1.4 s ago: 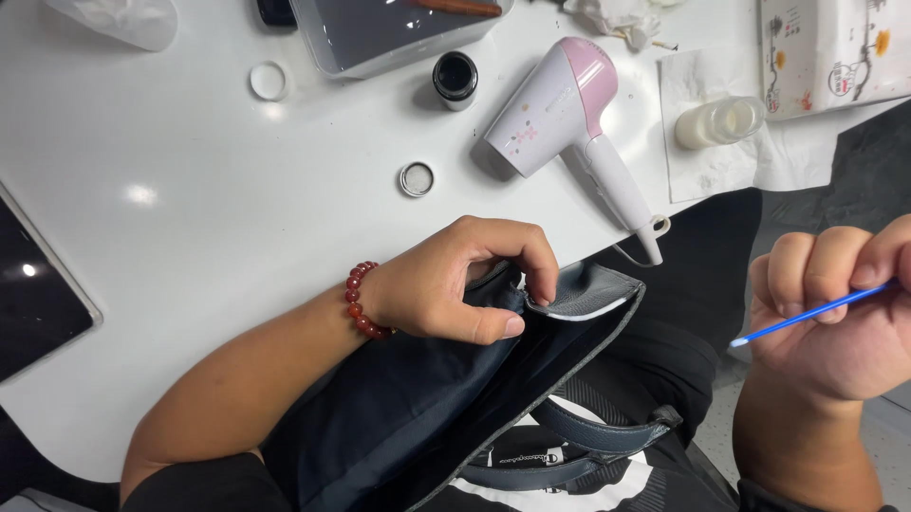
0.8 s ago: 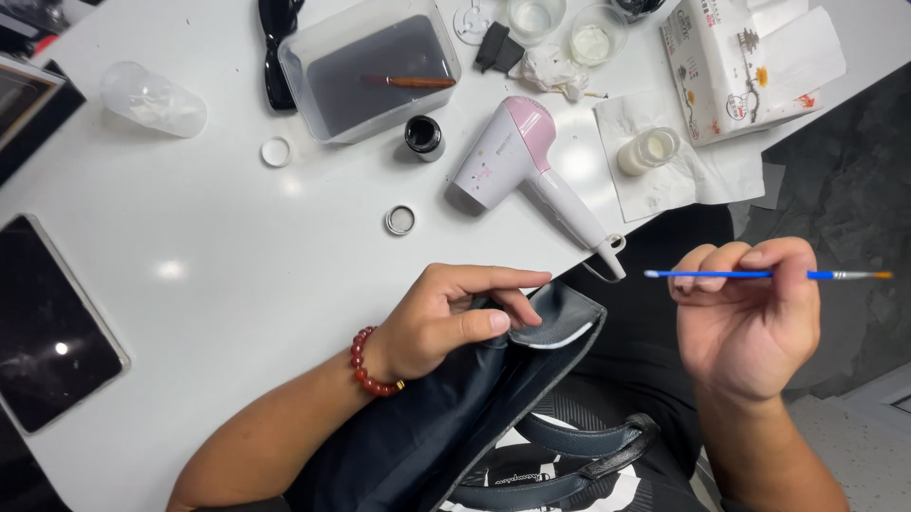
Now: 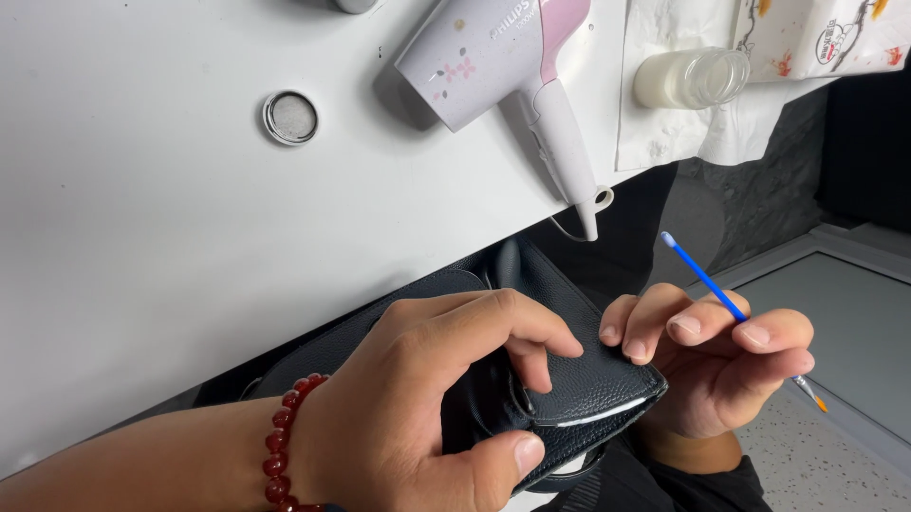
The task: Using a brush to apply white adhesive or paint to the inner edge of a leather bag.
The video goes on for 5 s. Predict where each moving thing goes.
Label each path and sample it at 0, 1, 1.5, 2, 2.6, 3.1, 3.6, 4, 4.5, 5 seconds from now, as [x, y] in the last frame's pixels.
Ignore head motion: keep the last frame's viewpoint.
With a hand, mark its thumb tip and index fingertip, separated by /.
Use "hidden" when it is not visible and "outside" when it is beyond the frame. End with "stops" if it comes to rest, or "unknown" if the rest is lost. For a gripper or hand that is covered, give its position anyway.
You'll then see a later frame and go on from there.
blue paintbrush: [742, 319] [718, 354] [721, 357] [717, 354] stops
dark navy leather bag: [477, 391] [463, 445] [458, 466] stops
left hand: [517, 449]/[562, 351] [532, 429]/[568, 318] [589, 409]/[577, 302] [596, 403]/[575, 306] [603, 395]/[550, 309] [594, 392]/[546, 314] [582, 392]/[548, 319] [577, 393]/[544, 324] [570, 390]/[536, 327] [575, 401]/[542, 330]
right hand: [804, 371]/[740, 345] [596, 421]/[710, 337] [596, 424]/[717, 338] [593, 425]/[709, 342] [596, 425]/[712, 341] [594, 425]/[708, 346] stops

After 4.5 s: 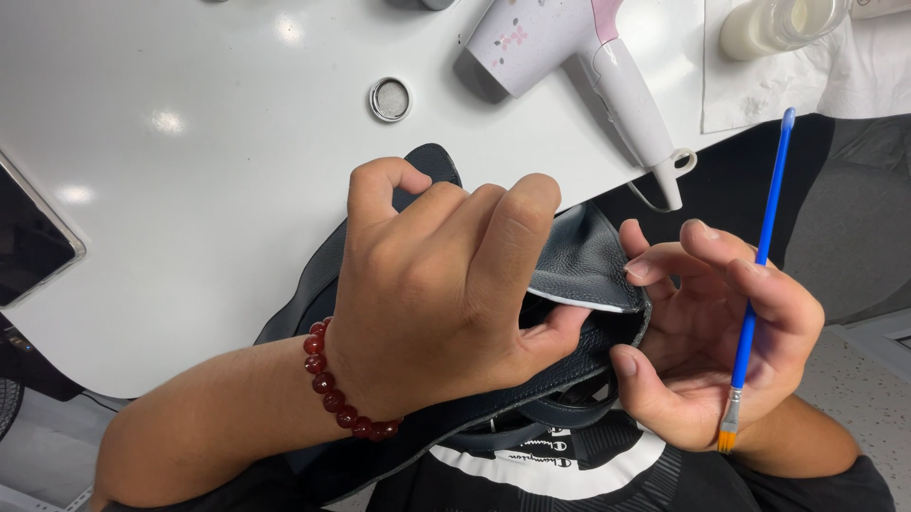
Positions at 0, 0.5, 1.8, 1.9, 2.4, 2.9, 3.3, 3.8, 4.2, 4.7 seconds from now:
left hand: [584, 294]/[544, 200] [588, 305]/[550, 202] [597, 297]/[543, 206] [591, 299]/[538, 207] [574, 299]/[527, 217] [563, 300]/[520, 212] [566, 311]/[521, 220] [561, 305]/[520, 214] [542, 292]/[516, 219] [526, 309]/[522, 206]
right hand: [615, 356]/[748, 265] [616, 355]/[748, 265] [616, 357]/[744, 269] [617, 358]/[743, 269] [617, 356]/[743, 270] [618, 354]/[744, 268] [618, 355]/[742, 267] [616, 355]/[740, 265] [616, 354]/[739, 264] [614, 334]/[741, 246]

